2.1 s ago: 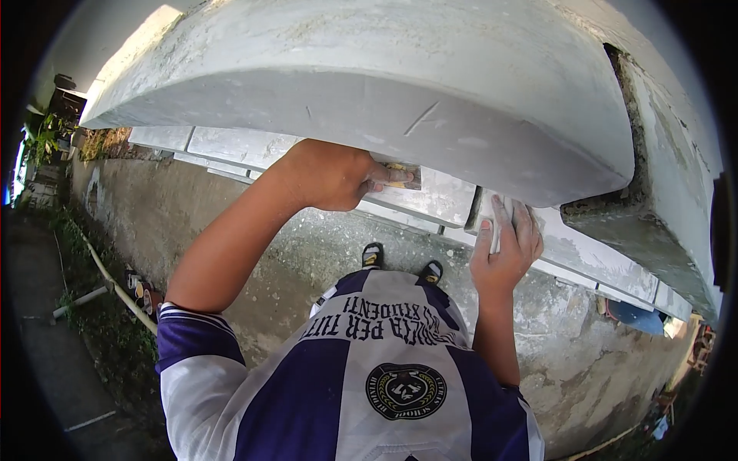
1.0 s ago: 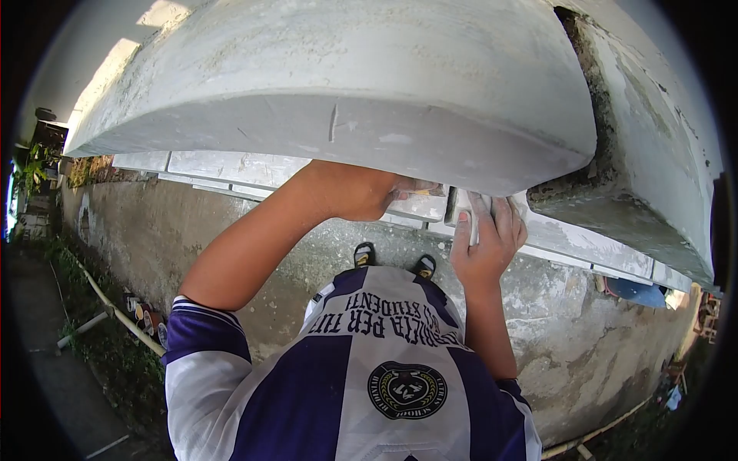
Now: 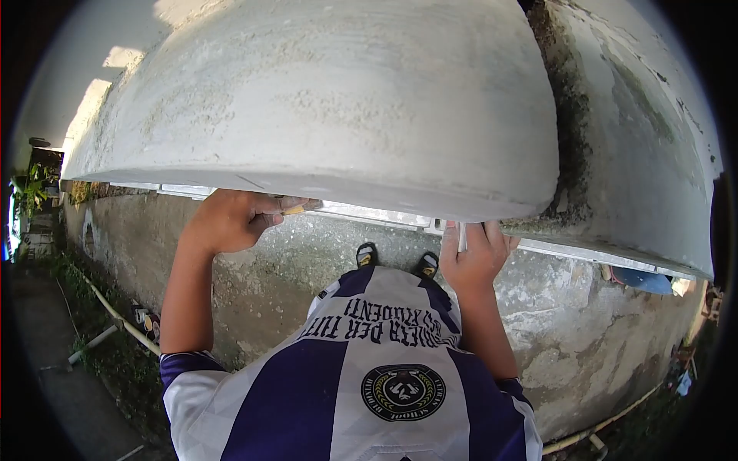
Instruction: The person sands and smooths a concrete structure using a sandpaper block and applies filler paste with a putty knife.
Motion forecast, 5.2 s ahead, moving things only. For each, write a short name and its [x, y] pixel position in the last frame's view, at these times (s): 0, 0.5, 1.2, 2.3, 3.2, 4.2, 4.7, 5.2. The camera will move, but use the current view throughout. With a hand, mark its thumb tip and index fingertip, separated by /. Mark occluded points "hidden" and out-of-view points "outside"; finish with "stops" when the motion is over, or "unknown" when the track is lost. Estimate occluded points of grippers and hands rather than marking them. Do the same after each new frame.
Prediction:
small yellow-brown sandpaper piece: [300, 206] [378, 200] [378, 200] [356, 212] [400, 206] [326, 210] [376, 210] [420, 222]
left hand: [277, 220]/[279, 212] [346, 211]/[350, 187] [355, 204]/[360, 183] [318, 223]/[331, 212] [393, 191]/[395, 178] [295, 230]/[308, 216] [333, 223]/[360, 210] [379, 231]/[400, 221]

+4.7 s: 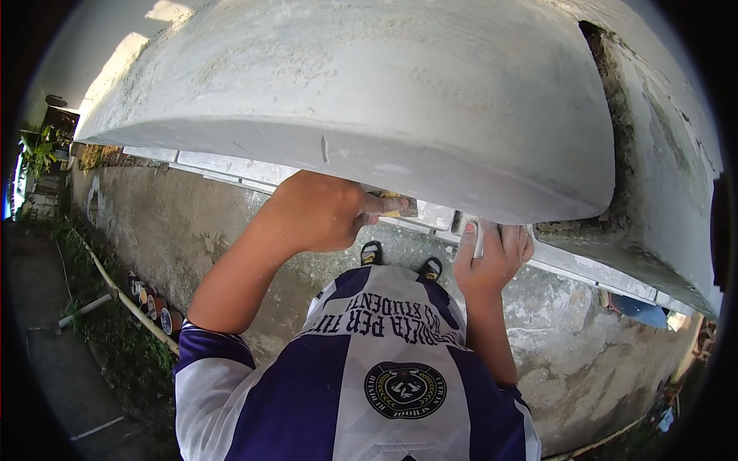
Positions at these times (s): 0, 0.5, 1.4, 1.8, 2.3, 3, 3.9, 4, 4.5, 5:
small yellow-brown sandpaper piece: [399, 206] [440, 223] [340, 190] hidden hidden hidden hidden hidden hidden hidden
left hand: [355, 214]/[383, 204] [399, 228]/[421, 220] [333, 194]/[337, 173] [423, 198]/[426, 182] [360, 183]/[363, 160] [400, 186]/[408, 170] [391, 178]/[410, 166] [387, 176]/[408, 165] [337, 187]/[359, 166] [341, 185]/[355, 167]

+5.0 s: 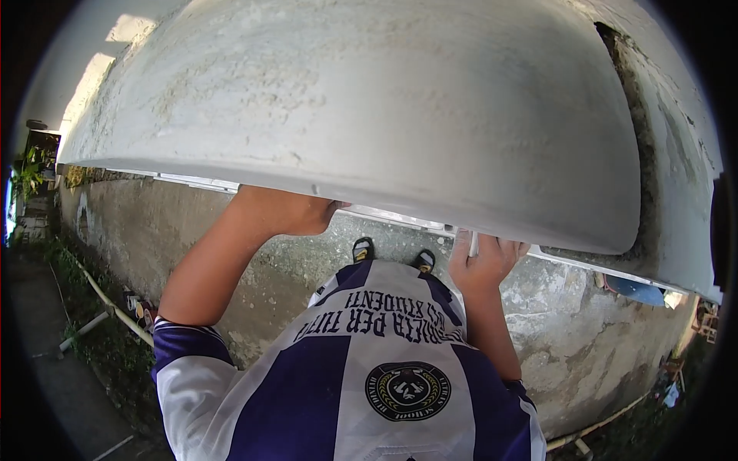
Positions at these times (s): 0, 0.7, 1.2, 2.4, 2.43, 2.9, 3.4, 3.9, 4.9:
small yellow-brown sandpaper piece: hidden hidden [309, 208] [395, 194] [389, 194] [421, 199] hidden hidden [434, 194]
left hand: [329, 191]/[343, 171] [354, 199]/[370, 185] [301, 213]/[307, 187] [377, 196]/[381, 176] [370, 196]/[374, 175] [410, 193]/[415, 178] [355, 193]/[359, 176] [395, 186]/[403, 168] [398, 196]/[433, 184]

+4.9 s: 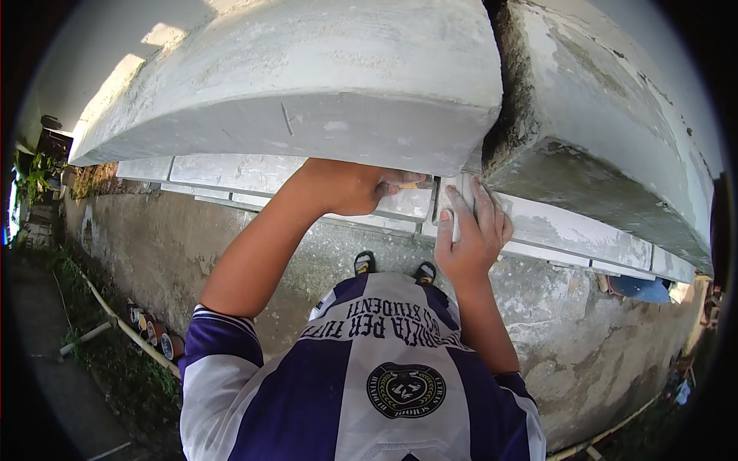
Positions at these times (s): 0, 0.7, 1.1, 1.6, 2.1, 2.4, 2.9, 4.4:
small yellow-brown sandpaper piece: [414, 182] [408, 188] [415, 188] [406, 190] [371, 191] [349, 192] [389, 198] hidden
left hand: [382, 185]/[413, 174] [380, 188]/[388, 168] [399, 184]/[408, 165] [399, 182]/[402, 169] [397, 181]/[401, 167] [324, 200]/[327, 186] [368, 191]/[374, 173] [383, 189]/[384, 170]
right hand: [448, 216]/[453, 190] [447, 216]/[454, 194] [447, 216]/[455, 196] [446, 215]/[456, 197] [445, 215]/[454, 200] [445, 216]/[454, 203] [445, 216]/[454, 196] [443, 216]/[452, 206]

